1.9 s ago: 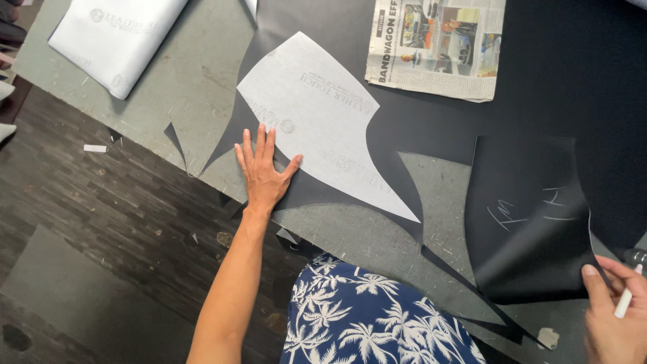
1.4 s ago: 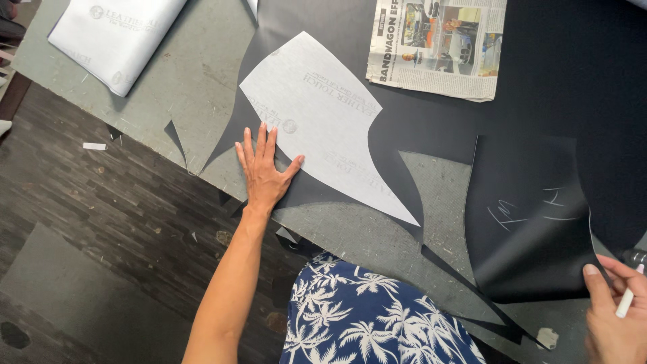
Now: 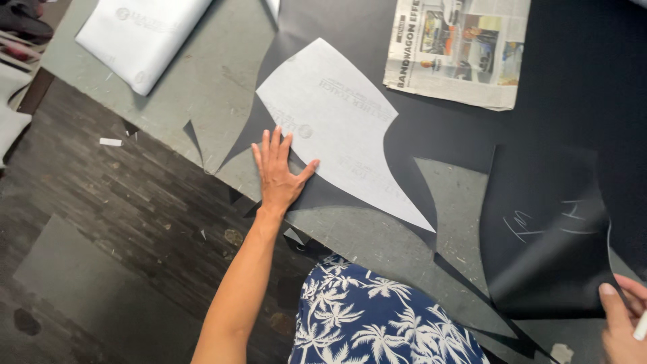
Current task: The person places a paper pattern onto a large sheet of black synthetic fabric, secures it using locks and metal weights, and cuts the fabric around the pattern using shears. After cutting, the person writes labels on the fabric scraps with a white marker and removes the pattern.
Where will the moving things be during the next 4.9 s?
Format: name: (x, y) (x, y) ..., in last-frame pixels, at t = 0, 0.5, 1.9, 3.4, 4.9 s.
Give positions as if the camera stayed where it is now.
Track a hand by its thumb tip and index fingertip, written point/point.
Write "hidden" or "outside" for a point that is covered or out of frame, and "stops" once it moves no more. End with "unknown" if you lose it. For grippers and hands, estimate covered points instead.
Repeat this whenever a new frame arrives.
black fabric piece with white lettering: (546, 235) (548, 237) (553, 230) outside outside
white marker pen: (641, 327) (645, 328) outside outside (383, 169)
left hand: (317, 163)/(288, 134) (318, 166)/(290, 136) (305, 156)/(285, 135) (316, 165)/(293, 138) (320, 165)/(294, 135)
right hand: (603, 290)/(612, 288) (604, 295)/(614, 293) (630, 222)/(640, 220) outside (368, 178)/(365, 156)

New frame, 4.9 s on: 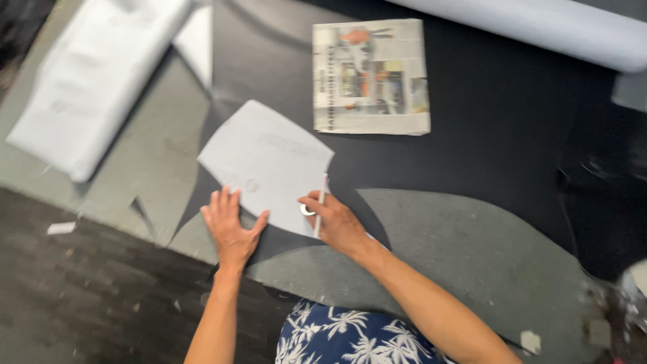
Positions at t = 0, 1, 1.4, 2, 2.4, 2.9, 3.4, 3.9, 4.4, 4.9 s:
white marker pen: (320, 207) (610, 309) (594, 304) (588, 325) (587, 323) (498, 289) (400, 252) (292, 211) (376, 218) (431, 191)
metal socket weight: (307, 208) (324, 208) (324, 208) (321, 220) (321, 229) (268, 191) (248, 192) (248, 190) (243, 188) (239, 184)
silver long-shackle padlock: hidden hidden hidden hidden hidden hidden hidden (278, 197) (265, 207) (265, 207)
brass padlock with rusty shackle: hidden (582, 281) (569, 282) (560, 299) (565, 305) (489, 274) (402, 239) (303, 199) (305, 232) (305, 232)
red and black handled shears: (573, 334) (573, 334) (573, 334) (573, 334) (573, 334) (573, 334) (573, 334) (573, 334) (573, 334) (501, 291)
left hand: (266, 214)/(235, 192) (289, 217)/(267, 201) (319, 257)/(300, 242) (330, 237)/(312, 212) (325, 239)/(321, 217) (278, 201)/(269, 184) (264, 205)/(248, 177) (263, 198)/(249, 176) (258, 195)/(241, 174) (295, 264)/(292, 246)
right hand: (309, 218)/(301, 199) (571, 297)/(592, 294) (560, 292)/(581, 288) (541, 302)/(564, 301) (549, 305)/(573, 310) unknown

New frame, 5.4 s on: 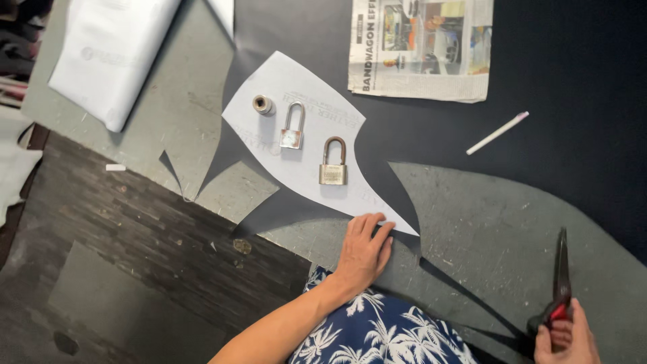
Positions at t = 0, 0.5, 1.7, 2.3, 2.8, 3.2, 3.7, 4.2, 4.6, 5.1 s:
red and black handled shears: (561, 293) (512, 316) (497, 270) (496, 271) (487, 275) (477, 273) (463, 267) (454, 262) (446, 257) (440, 249)
left hand: (389, 240)/(392, 222) (399, 248)/(397, 229) (414, 259)/(402, 234) (415, 260)/(403, 235) (417, 263)/(397, 230) (417, 265)/(394, 226) (421, 267)/(362, 219) (420, 270)/(357, 222) stops
right hand: (545, 328)/(579, 303) (517, 344)/(515, 322) (503, 309)/(497, 285) (492, 309)/(492, 288) (480, 307)/(480, 288) (468, 303)/(469, 285) (461, 298)/(460, 283) (447, 289)/(448, 274) (435, 282)/(439, 266) (422, 271)/(428, 257)

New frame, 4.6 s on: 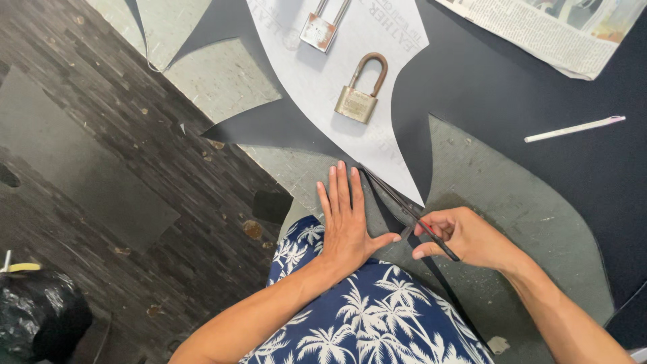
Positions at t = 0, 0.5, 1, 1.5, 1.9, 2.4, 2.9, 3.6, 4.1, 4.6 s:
red and black handled shears: (414, 215) (409, 205) (397, 190) (383, 173) (378, 168) (366, 158) (346, 148) (335, 136) (326, 125) (313, 104)
jagged black fabric offcut: (283, 128) (283, 128) (283, 128) (270, 121) (274, 122) (277, 118) (264, 102) (242, 78) (224, 64) (205, 47)
left hand: (398, 239)/(351, 170) (395, 240)/(355, 170) (393, 242)/(361, 172) (390, 243)/(364, 176) (387, 241)/(368, 180) (369, 246)/(367, 190) (330, 228)/(352, 206) (294, 82)/(300, 100) (294, 91)/(298, 102) (290, 94)/(292, 105)
right hand: (414, 257)/(421, 240) (405, 243)/(414, 227) (391, 227)/(402, 212) (376, 210)/(388, 196) (369, 200)/(377, 187) (355, 187)/(367, 176) (333, 182)/(348, 175) (319, 177)/(337, 168) (307, 165)/(325, 157) (292, 144)/(310, 137)

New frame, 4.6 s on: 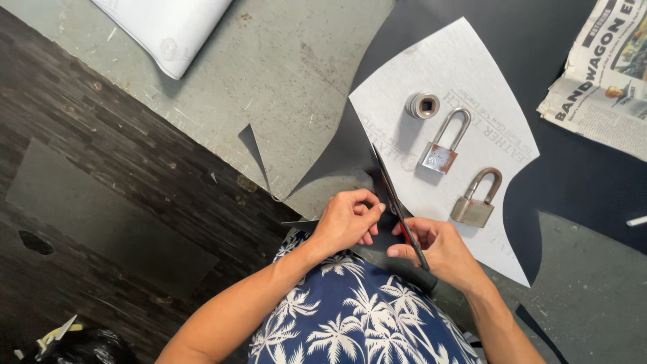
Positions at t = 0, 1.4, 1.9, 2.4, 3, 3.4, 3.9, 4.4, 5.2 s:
red and black handled shears: (399, 210) (376, 176) (484, 269) (508, 344) (512, 323) (510, 322) (512, 322) (512, 317) (501, 299)
jagged black fabric offcut: (379, 238) (373, 233) (240, 147) hidden hidden hidden hidden hidden hidden
left hand: (383, 207)/(380, 212) (369, 212)/(370, 213) (260, 172)/(252, 153) (469, 285)/(497, 269) (461, 288)/(500, 272) (462, 288)/(501, 272) (459, 286)/(499, 271) (458, 286)/(498, 268) (474, 285)/(490, 264)
right hand: (390, 253)/(396, 237) (362, 211)/(369, 203) (466, 308)/(470, 295) outside (508, 360)/(504, 337) (505, 357)/(503, 336) (507, 356)/(507, 339) (506, 349)/(505, 331) (497, 336)/(497, 316)

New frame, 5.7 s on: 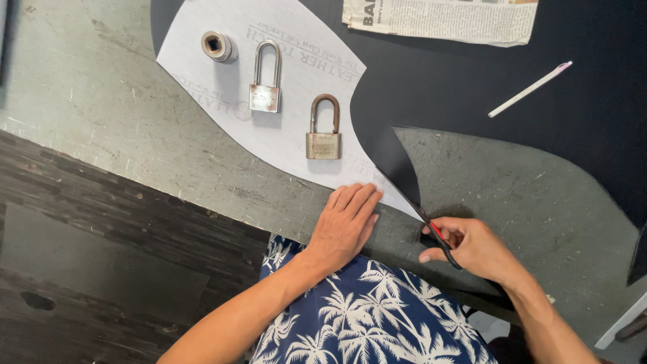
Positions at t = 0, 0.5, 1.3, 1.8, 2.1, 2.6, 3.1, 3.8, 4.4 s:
red and black handled shears: (427, 221) (415, 215) (391, 200) (382, 226) (370, 230) (332, 225) (327, 169) (316, 156) (345, 142)
left hand: (375, 218)/(379, 191) (362, 212)/(369, 187) (328, 171)/(329, 130) (322, 173)/(325, 130) (313, 179)/(324, 136) (298, 120)/(340, 83) (297, 113)/(337, 81) (295, 112)/(338, 77) (327, 102)/(349, 58)
right hand: (423, 260)/(428, 238) (408, 251)/(416, 232) (376, 239)/(386, 221) (357, 230)/(368, 217) (346, 225)/(357, 213) (310, 213)/(326, 216) (286, 202)/(299, 203) (278, 172)/(288, 172) (325, 174)/(327, 172)

